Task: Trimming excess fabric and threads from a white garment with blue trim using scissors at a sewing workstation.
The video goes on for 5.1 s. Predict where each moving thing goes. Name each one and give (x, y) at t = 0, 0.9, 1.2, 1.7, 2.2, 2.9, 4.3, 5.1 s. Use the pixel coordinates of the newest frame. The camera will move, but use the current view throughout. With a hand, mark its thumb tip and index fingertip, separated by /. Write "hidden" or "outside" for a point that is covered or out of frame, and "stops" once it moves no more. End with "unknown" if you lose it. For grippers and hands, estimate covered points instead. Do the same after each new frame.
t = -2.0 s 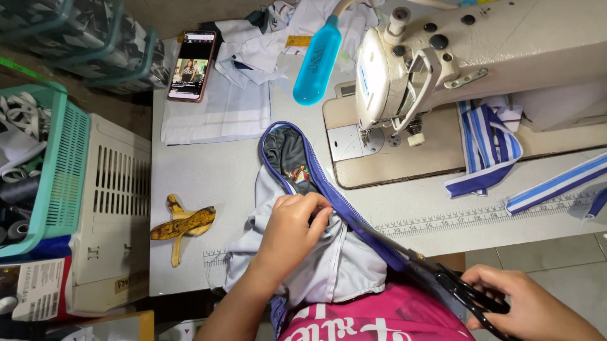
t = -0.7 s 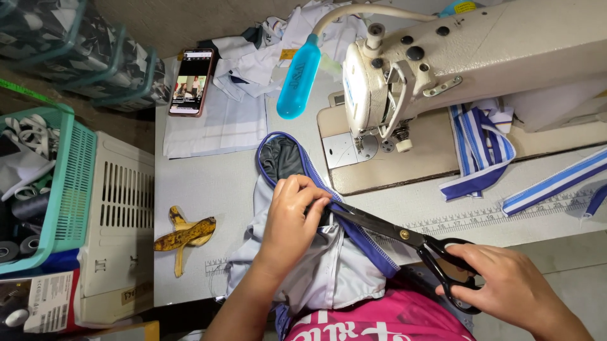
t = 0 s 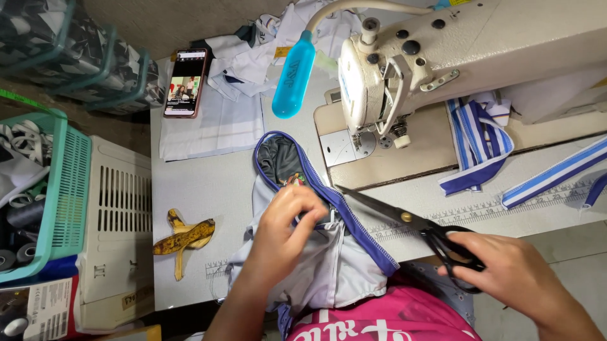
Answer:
large black tailor's scissors: (414, 222) (462, 140) (476, 155) (389, 197) (366, 179) (362, 177) (475, 135) (475, 135)
white garment with blue trim: (313, 244) (305, 247) (312, 241) (313, 237) (310, 238) (310, 235) (323, 240) (325, 250)
left hand: (318, 213)/(320, 222) (293, 176)/(298, 173) (306, 163)/(300, 164) (292, 156)/(295, 158) (293, 154)/(295, 157) (293, 153)/(295, 157) (317, 230)/(315, 227) (341, 222)/(333, 218)
right hand: (448, 273)/(453, 238) (473, 182)/(489, 174) (502, 204)/(509, 184) (435, 236)/(425, 207) (404, 216)/(402, 189) (402, 212)/(399, 187) (368, 208)/(366, 204) (360, 217)/(353, 215)

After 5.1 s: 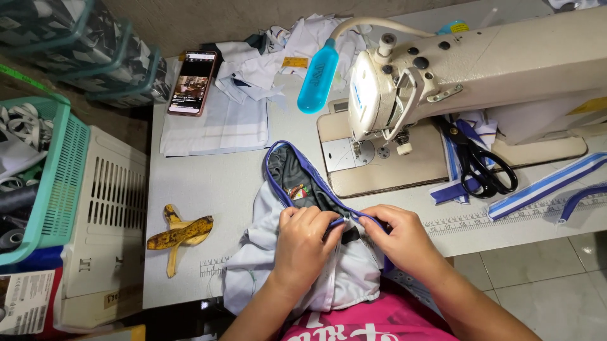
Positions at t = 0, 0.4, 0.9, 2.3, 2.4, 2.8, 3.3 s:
white garment with blue trim: (327, 251) (331, 254) (315, 244) (324, 244) (319, 241) (367, 270) (323, 255)
left hand: (345, 224)/(336, 220) (343, 225)/(338, 224) (339, 193)/(348, 174) (344, 185)/(347, 178) (325, 187)/(330, 177) (253, 287)/(268, 274) (285, 201)/(288, 208)
right hand: (362, 221)/(355, 219) (346, 217)/(343, 191) (363, 209)/(357, 178) (356, 208)/(355, 203) (370, 199)/(366, 193) (470, 212)/(438, 185) (376, 211)/(366, 195)

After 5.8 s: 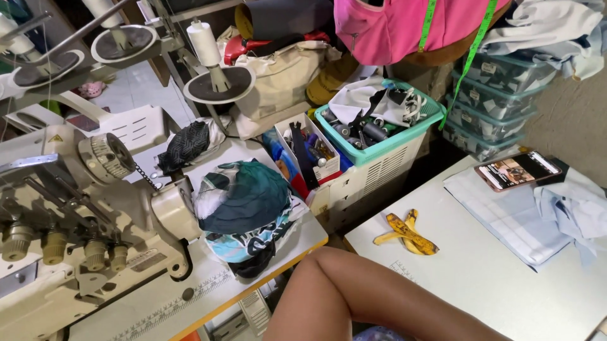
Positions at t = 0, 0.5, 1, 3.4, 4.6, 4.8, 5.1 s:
white garment with blue trim: hidden hidden outside outside (514, 300) (523, 301) (533, 308)

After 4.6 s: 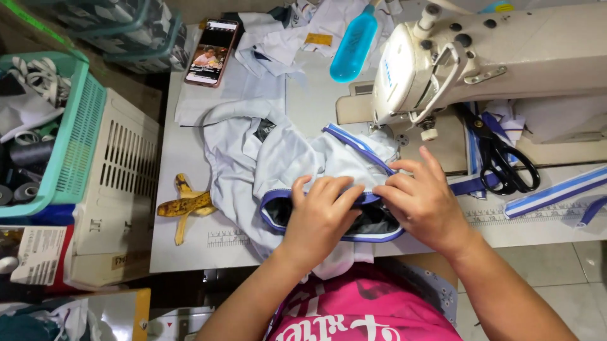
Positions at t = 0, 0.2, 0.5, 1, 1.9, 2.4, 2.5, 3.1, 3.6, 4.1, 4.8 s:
white garment with blue trim: (289, 180) (294, 174) (300, 174) (303, 171) (304, 168) stops
left hand: (356, 210)/(363, 187) (357, 197)/(365, 192) (375, 224)/(369, 200) (368, 216)/(367, 217) (359, 215)/(363, 217) (358, 218)/(367, 216) (362, 222)/(367, 218) (362, 219)/(370, 220) (367, 219)/(373, 224) (368, 228)/(375, 225) (378, 222)/(380, 226)
right hand: (381, 193)/(377, 191) (400, 200)/(397, 194) (423, 212)/(418, 207) (388, 232)/(395, 205) (388, 244)/(393, 237) (391, 236)/(405, 237) (388, 237)/(403, 240) (381, 240)/(388, 220) (380, 236)/(380, 228) (378, 232)/(376, 219) (378, 230)/(376, 207)

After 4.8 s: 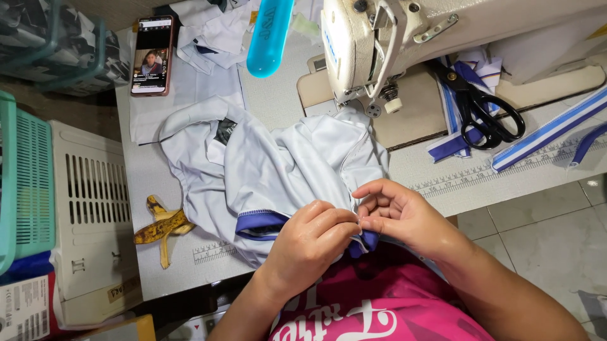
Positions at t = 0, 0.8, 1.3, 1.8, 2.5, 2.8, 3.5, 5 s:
white garment with blue trim: (272, 176) (272, 176) (279, 180) (242, 255) (288, 203) (285, 201) (276, 208) (280, 209)
left hand: (352, 224)/(357, 227) (343, 214)/(349, 222) (280, 225)/(279, 216) (67, 314)/(125, 292) (311, 99)/(306, 90) (314, 127)/(315, 116) (314, 139)/(318, 115) (311, 124)/(325, 110)
right hand: (361, 223)/(355, 198) (361, 220)/(358, 212) (364, 230)/(365, 225) unknown

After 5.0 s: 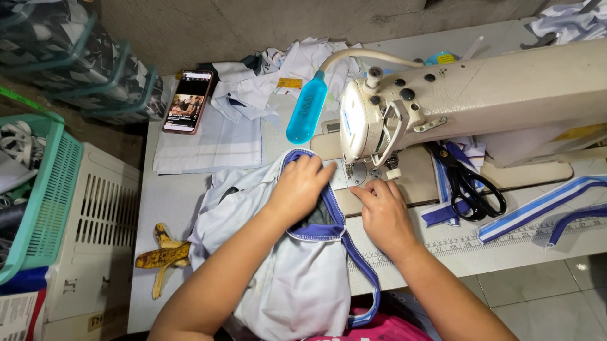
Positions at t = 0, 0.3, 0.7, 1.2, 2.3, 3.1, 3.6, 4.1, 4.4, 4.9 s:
white garment with blue trim: (283, 251) (285, 252) (285, 249) (284, 252) (273, 242) (274, 246) (284, 247) (285, 240) (272, 233) (271, 232)
left hand: (321, 177)/(334, 167) (309, 161)/(321, 152) (317, 183)/(323, 175) (328, 177)/(328, 173) (340, 256)/(346, 258) (339, 214)/(339, 205) (324, 202)/(325, 172) (329, 194)/(322, 164) (339, 214)/(329, 191) (341, 229)/(346, 217)
right hand: (369, 200)/(353, 190) (373, 198)/(355, 190) (362, 194)/(353, 186) (348, 214)/(345, 192) (361, 232)/(359, 204) (359, 227)/(362, 202) (355, 214)/(357, 192) (359, 210)/(359, 197) (354, 240)/(361, 211) (370, 204)/(362, 197)

